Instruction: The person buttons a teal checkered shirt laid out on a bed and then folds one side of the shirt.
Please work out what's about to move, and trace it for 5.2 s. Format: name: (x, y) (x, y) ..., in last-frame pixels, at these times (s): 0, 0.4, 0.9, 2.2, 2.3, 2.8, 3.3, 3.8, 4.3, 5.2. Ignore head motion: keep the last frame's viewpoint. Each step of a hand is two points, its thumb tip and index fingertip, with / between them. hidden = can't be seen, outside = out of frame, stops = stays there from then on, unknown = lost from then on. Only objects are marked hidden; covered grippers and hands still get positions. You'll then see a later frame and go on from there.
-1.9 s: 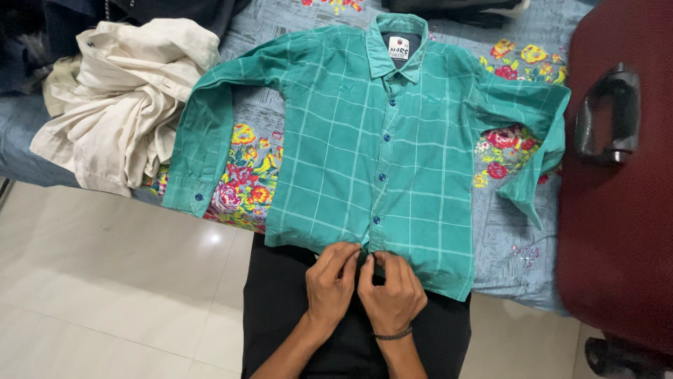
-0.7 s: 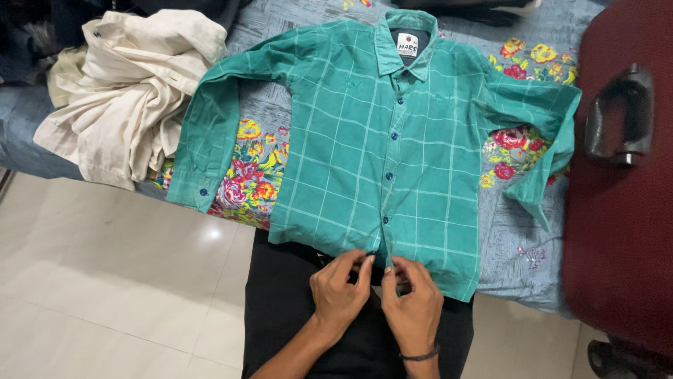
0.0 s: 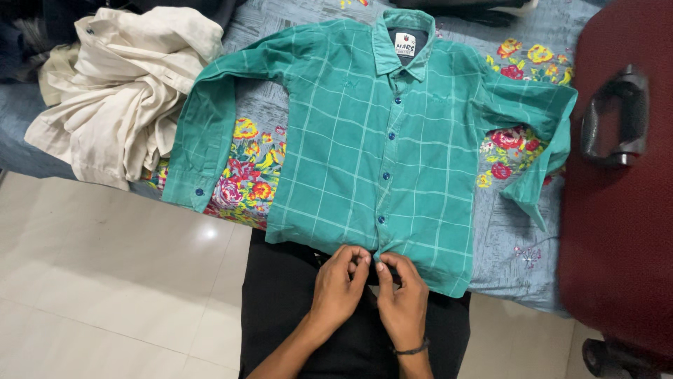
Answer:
left hand: (368, 259)/(365, 257) (369, 257)/(365, 254) (371, 256)/(368, 254) (368, 265)/(365, 265) (368, 265)/(364, 267) (366, 264)/(365, 261) (362, 260)/(361, 257) (362, 261)/(362, 259) (360, 257)/(359, 257) (345, 256)/(341, 258)
right hand: (381, 264)/(383, 257) (377, 262)/(383, 255) (382, 267)/(388, 262) (380, 273)/(379, 260) (383, 272)/(380, 259) (374, 270)/(380, 261) (369, 267)/(374, 262) (371, 266)/(377, 265) (383, 264)/(382, 261) (381, 270)/(388, 279)

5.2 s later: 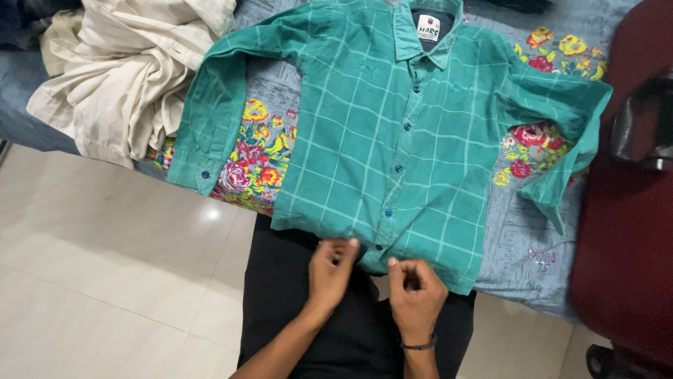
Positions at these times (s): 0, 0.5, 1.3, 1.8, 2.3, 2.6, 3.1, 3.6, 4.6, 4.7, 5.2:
left hand: (356, 242)/(351, 244) (308, 258)/(315, 251) (312, 285)/(309, 304) (393, 186)/(388, 148) (421, 134)/(437, 106) (477, 97)/(486, 82) (482, 108)/(492, 69) (422, 83)/(438, 62) (400, 95)/(387, 52) (403, 132)/(388, 87) (381, 171)/(371, 132)
right hand: (393, 259)/(399, 268) (431, 263)/(478, 251) (477, 298)/(493, 295) (430, 178)/(453, 149) (499, 108)/(507, 92) (522, 73)/(543, 57) (525, 62)/(534, 53) (464, 93)/(486, 58) (456, 105)/(470, 85) (439, 133)/(457, 101) (418, 177)/(434, 135)

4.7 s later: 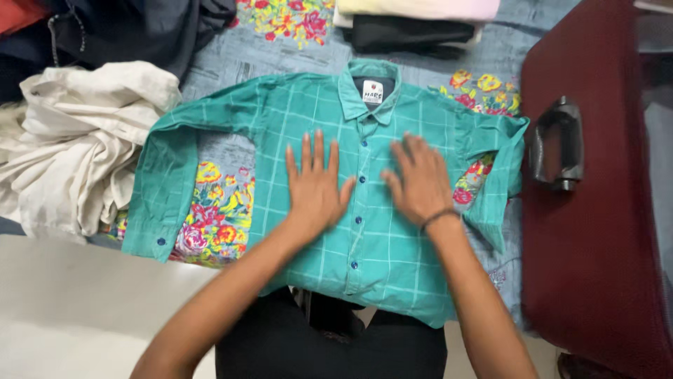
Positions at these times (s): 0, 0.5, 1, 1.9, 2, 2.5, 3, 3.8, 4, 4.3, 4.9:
left hand: (353, 180)/(332, 141) (336, 221)/(321, 185) (365, 235)/(374, 202) (365, 237)/(372, 204) (364, 237)/(372, 204) (363, 237)/(370, 203) (361, 236)/(370, 204) (363, 237)/(369, 204) (355, 230)/(363, 195) (351, 231)/(360, 198) (356, 225)/(360, 197)
right hand: (386, 178)/(397, 148) (370, 224)/(379, 183) (371, 290)/(361, 279) (352, 300)/(358, 297) (351, 300)/(358, 295) (353, 297)/(358, 293) (351, 308)/(356, 308) (358, 302)/(379, 285) (354, 298)/(373, 275) stops

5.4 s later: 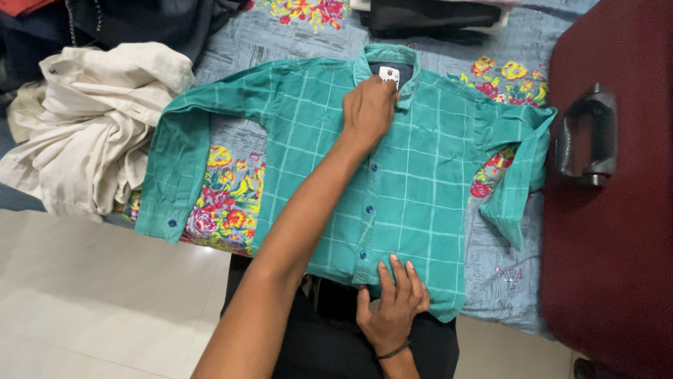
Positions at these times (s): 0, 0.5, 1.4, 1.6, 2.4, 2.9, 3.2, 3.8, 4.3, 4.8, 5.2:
left hand: (397, 94)/(391, 94) (397, 107)/(392, 91) (432, 188)/(424, 149) (433, 187)/(418, 145) (398, 236)/(376, 209) (394, 270)/(394, 249) (389, 274)/(384, 246) (396, 305)/(389, 283) (426, 333)/(425, 309) (429, 331)/(435, 316) (423, 330)/(424, 312)
right hand: (365, 289)/(382, 265) (367, 287)/(382, 264) (474, 212)/(525, 197) (496, 212)/(524, 202) (402, 302)/(403, 273) (474, 173)/(499, 149) (482, 164)/(488, 146) (474, 165)/(472, 154) (480, 163)/(480, 148) (478, 161)/(482, 150) (484, 172)/(484, 159)

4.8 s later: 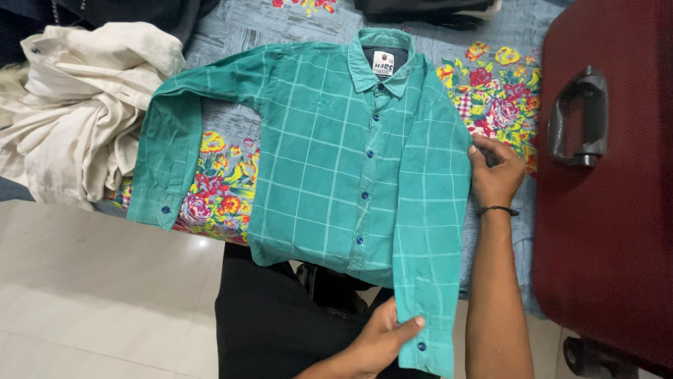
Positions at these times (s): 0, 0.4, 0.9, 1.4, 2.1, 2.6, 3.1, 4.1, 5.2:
left hand: (424, 317)/(430, 303) (418, 317)/(419, 300) (422, 321)/(424, 302) (418, 302)/(421, 290) (402, 227)/(398, 217) (405, 224)/(391, 224) (417, 219)/(424, 184) (432, 123)/(432, 87) (331, 157)/(298, 119)
right hand: (472, 149)/(477, 138) (479, 159)/(479, 146) (438, 233)/(428, 214) (437, 318)/(431, 293) (435, 190)/(446, 177) (442, 189)/(459, 167) (419, 222)/(435, 183) (430, 152)/(440, 121) (414, 148)/(433, 111)

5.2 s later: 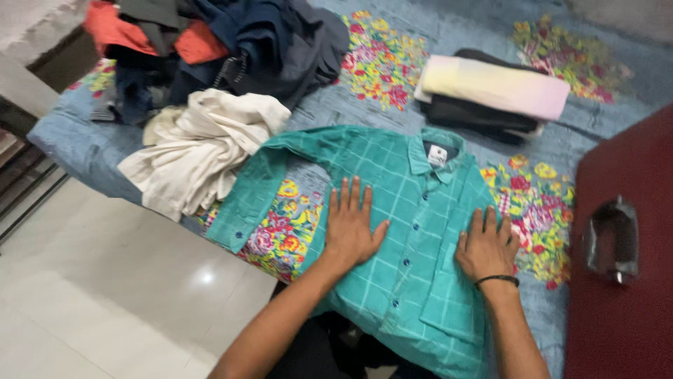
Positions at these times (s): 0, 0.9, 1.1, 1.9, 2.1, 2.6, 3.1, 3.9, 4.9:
teal checkered shirt: (404, 240) (404, 240) (404, 240) (404, 240) (404, 240) (403, 237) (401, 241) (408, 249) (411, 263)
left hand: (386, 223)/(365, 187) (369, 188)/(365, 173) (387, 167)/(377, 151) (391, 165)/(382, 146) (386, 166)/(385, 151) (233, 227)/(202, 218) (225, 192)/(231, 170) (357, 311)/(345, 285) (336, 364)/(340, 349)
right hand: (459, 232)/(480, 205) (371, 194)/(376, 175) (371, 199)/(380, 171) (369, 199)/(387, 164) (371, 196)/(385, 166) (367, 193)/(381, 170) (368, 194)/(382, 174) (378, 196)/(383, 183) (368, 186)/(380, 192)

